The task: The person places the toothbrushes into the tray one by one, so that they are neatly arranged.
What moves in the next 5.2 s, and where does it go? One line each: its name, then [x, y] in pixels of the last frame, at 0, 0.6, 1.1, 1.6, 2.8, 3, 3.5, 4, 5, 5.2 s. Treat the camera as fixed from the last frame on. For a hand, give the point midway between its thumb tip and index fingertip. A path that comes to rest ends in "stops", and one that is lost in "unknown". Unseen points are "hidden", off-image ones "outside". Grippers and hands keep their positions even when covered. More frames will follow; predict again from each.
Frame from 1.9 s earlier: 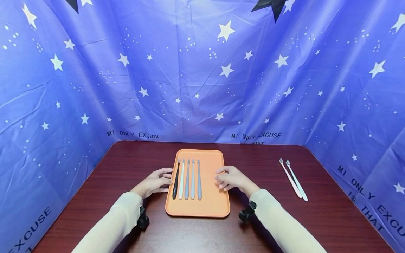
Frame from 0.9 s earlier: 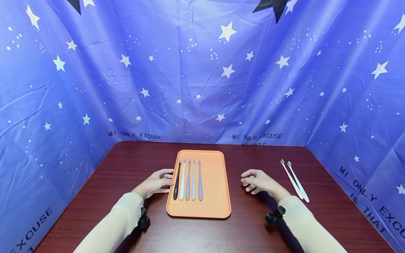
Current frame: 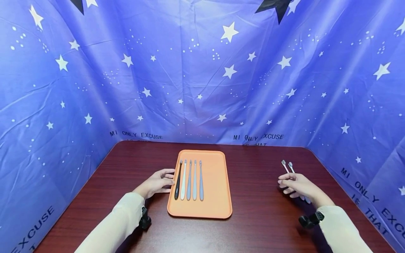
pale pink toothbrush: [292, 177] [292, 177] [293, 180] [291, 180] [287, 180] [285, 180] [279, 177] [267, 175] [235, 174] [229, 174]
right hand: [284, 182] [301, 184] [301, 183] [297, 183] [292, 185] [291, 185] [284, 181] [271, 180] [238, 178] [232, 179]

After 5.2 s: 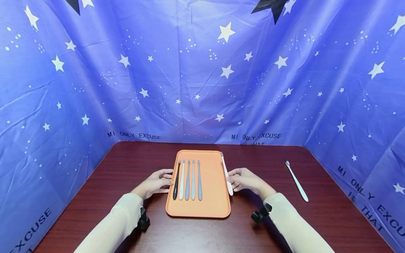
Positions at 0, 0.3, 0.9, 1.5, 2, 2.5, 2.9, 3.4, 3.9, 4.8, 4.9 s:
pale pink toothbrush: [227, 174] [221, 174] [210, 177] [208, 178] stops
right hand: [230, 179] [224, 179] [213, 182] [209, 184] [207, 184] [207, 184] [208, 184] [208, 183] [210, 181] [224, 179] [227, 179]

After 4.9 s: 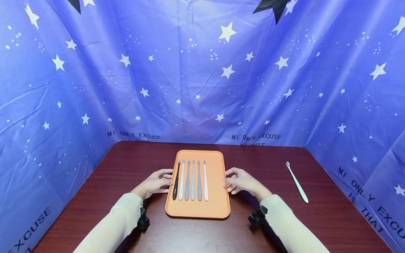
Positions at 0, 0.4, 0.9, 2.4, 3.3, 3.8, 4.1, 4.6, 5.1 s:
right hand: [227, 179] [242, 177] [261, 178] [304, 182] [303, 184] stops

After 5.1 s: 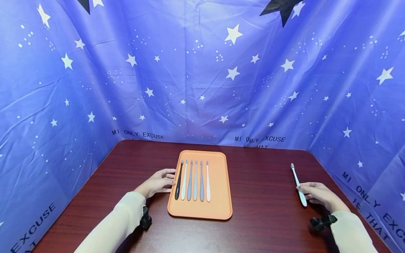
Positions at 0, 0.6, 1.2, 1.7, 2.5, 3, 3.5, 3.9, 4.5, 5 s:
pale mint toothbrush: [299, 185] [287, 182] [272, 181] [256, 178] [234, 178] [226, 179] [220, 180] [218, 181] stops
right hand: [303, 189] [290, 188] [274, 185] [258, 183] [237, 183] [228, 183] [223, 184] [220, 185] stops

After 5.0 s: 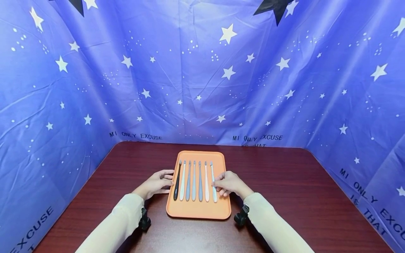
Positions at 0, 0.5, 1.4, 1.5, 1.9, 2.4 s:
right hand: [217, 186] [217, 185] [218, 183] [219, 183] [224, 182] [234, 182]

